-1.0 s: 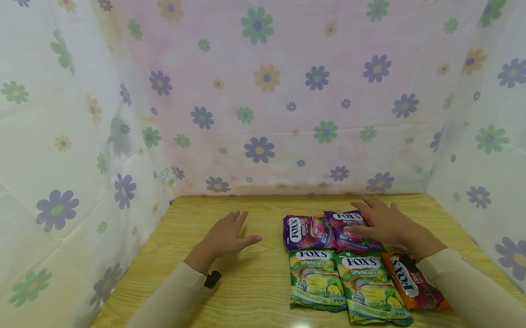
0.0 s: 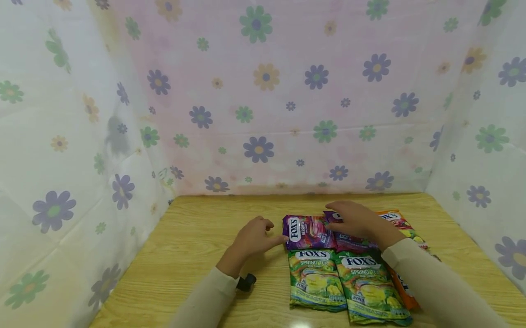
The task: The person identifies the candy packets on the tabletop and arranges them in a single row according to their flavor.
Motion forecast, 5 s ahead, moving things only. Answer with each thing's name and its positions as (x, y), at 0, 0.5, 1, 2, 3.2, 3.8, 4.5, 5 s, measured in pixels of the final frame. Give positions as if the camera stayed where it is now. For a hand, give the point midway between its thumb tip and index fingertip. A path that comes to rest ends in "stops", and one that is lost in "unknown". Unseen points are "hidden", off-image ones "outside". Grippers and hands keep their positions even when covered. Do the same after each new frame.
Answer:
purple Fox's berries candy packet: (308, 232) (308, 232) (309, 232) (309, 231) (299, 219) (290, 214) (279, 209) (266, 205)
left hand: (275, 233) (280, 231) (286, 239) (284, 232) (276, 217) (273, 212) (258, 208) (241, 202)
right hand: (320, 216) (312, 216) (308, 217) (310, 218) (308, 208) (300, 207) (288, 208) (276, 206)

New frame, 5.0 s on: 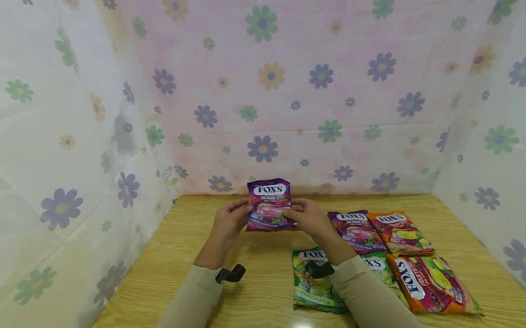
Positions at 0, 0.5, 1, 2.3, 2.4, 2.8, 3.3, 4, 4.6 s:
purple Fox's berries candy packet: (270, 205) (246, 203) (225, 204) (201, 222) stops
left hand: (244, 202) (222, 198) (202, 199) (177, 219) (177, 219) (176, 222) (175, 221) (171, 213) (185, 202)
right hand: (280, 206) (257, 207) (237, 210) (212, 230) (212, 231) (214, 231) (214, 231) (215, 233) (222, 218)

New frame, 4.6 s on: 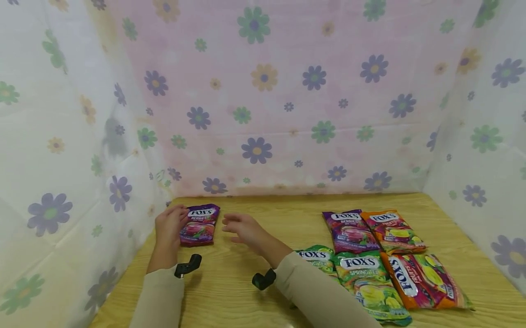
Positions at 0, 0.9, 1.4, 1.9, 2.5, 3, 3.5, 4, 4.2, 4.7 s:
left hand: (179, 205) (231, 193) (258, 195) (281, 196) (313, 213) (322, 220) (328, 223) (326, 229) (327, 235) (330, 237)
right hand: (217, 220) (283, 207) (322, 201) (343, 199) (350, 208) (347, 221) (346, 222) (349, 219) (353, 221) (354, 226)

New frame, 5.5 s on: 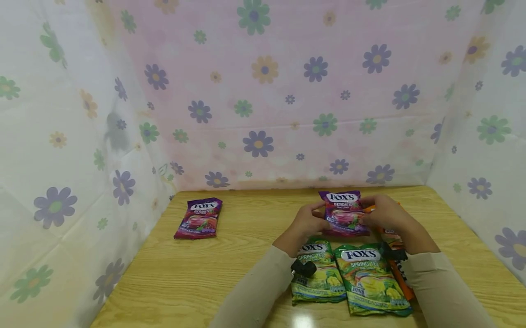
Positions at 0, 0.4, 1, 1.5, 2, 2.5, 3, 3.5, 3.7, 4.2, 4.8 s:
purple Fox's berries candy packet: (344, 213) (334, 209) (316, 206) (301, 206) (288, 205) (276, 204) (265, 202) (253, 204) (249, 204) (241, 205) (234, 213)
left hand: (325, 214) (314, 210) (296, 206) (281, 207) (269, 206) (256, 202) (245, 200) (233, 200) (229, 201) (220, 203) (215, 211)
right hand: (352, 210) (341, 205) (324, 202) (311, 202) (298, 201) (286, 200) (275, 198) (264, 201) (259, 204) (248, 207) (241, 213)

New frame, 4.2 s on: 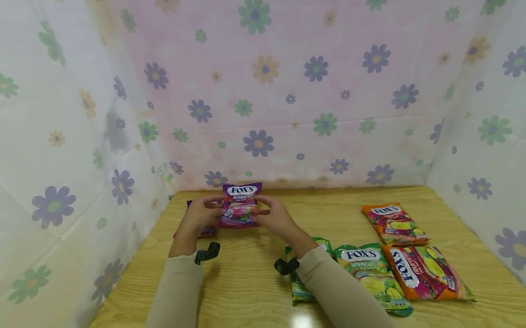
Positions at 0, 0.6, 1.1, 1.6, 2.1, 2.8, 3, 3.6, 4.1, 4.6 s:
purple Fox's berries candy packet: (241, 205) (234, 213) (231, 217) stops
left hand: (220, 203) (215, 211) (212, 215) (212, 216) (212, 217) (212, 218) (212, 218) (213, 221) (217, 217) (237, 215)
right hand: (248, 206) (241, 213) (237, 217) (235, 221) (236, 221) (238, 221) (238, 221) (241, 226) (242, 224) (252, 218)

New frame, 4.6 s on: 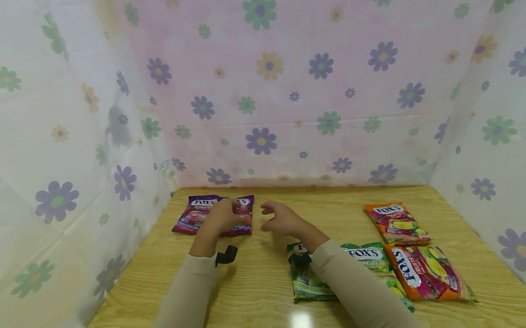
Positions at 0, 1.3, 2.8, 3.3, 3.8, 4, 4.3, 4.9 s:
green Fox's spring tea candy packet: (311, 277) (311, 277) (315, 266) (307, 259) (308, 256) (307, 254) (304, 252) (302, 245)
left hand: (239, 213) (289, 238) (285, 240) (280, 232) (288, 233) (290, 246) (289, 245) (286, 241)
right hand: (254, 216) (313, 225) (319, 236) (317, 230) (318, 225) (318, 224) (315, 223) (308, 246)

